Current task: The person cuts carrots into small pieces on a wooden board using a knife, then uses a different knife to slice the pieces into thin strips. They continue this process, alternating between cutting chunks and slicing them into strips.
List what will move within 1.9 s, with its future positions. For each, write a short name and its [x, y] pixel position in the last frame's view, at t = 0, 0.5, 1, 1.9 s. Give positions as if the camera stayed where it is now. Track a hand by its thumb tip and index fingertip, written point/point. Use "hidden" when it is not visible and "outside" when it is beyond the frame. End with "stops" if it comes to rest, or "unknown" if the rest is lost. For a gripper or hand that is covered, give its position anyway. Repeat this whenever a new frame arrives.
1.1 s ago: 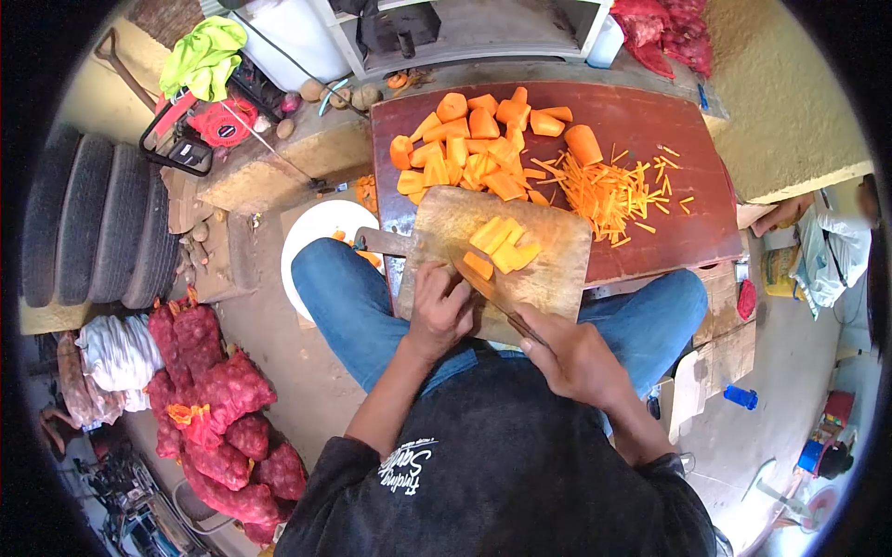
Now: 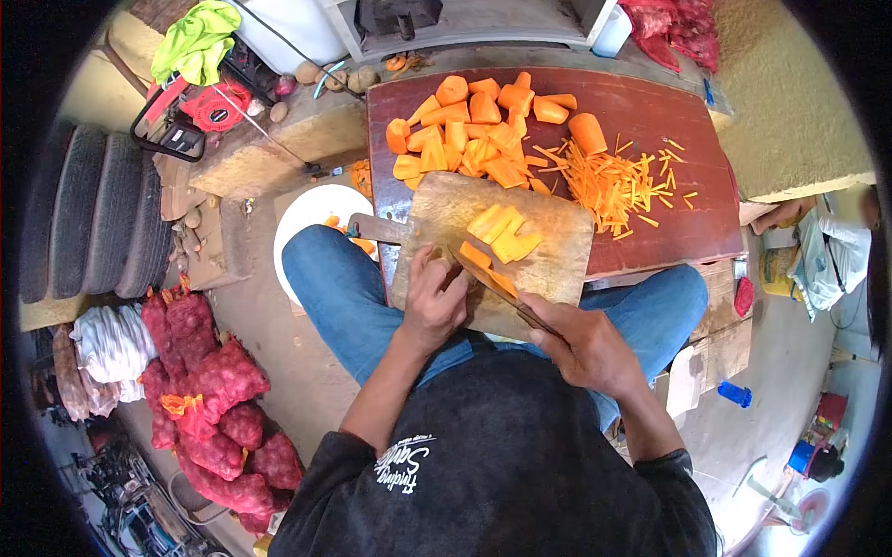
kitchen knife: [500, 292] [485, 272] [490, 284] [485, 281]
right hand: [537, 338]/[525, 292] [512, 311]/[502, 269] [523, 331]/[513, 281] [512, 325]/[504, 275]

